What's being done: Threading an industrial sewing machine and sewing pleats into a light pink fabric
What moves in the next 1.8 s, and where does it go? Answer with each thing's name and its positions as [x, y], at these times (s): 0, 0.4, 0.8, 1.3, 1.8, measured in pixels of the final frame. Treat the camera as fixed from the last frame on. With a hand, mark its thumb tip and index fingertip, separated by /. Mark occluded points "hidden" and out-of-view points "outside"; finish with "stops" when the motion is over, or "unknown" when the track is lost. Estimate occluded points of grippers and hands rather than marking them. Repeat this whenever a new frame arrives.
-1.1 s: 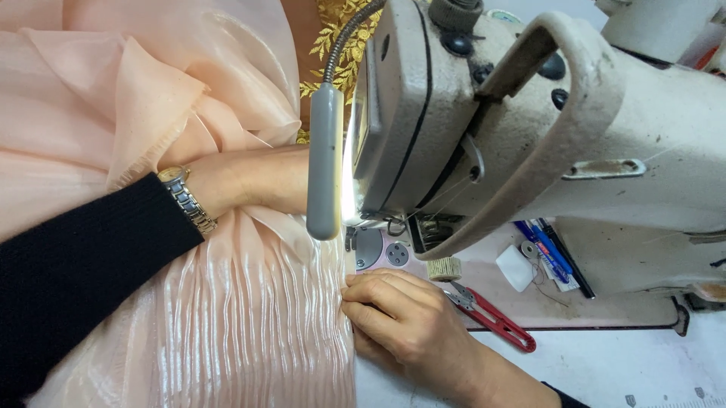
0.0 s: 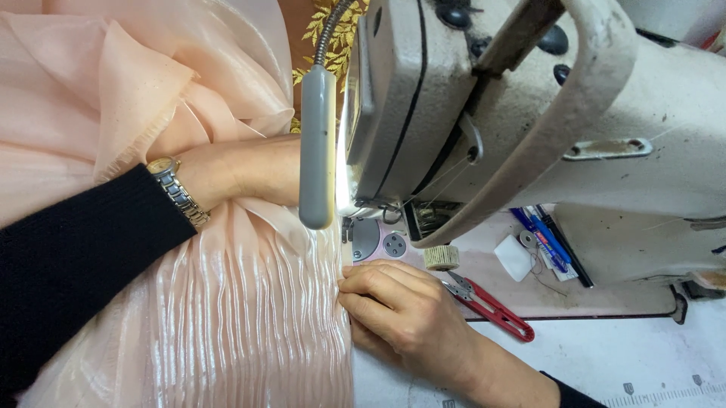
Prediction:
light pink pleated fabric: [213, 240] [212, 240] [213, 239] [183, 260] [89, 360]
right hand: [342, 309]/[341, 302] [341, 310]/[342, 303] [341, 308]/[340, 301] [347, 316]/[343, 313] [340, 344]/[336, 334]

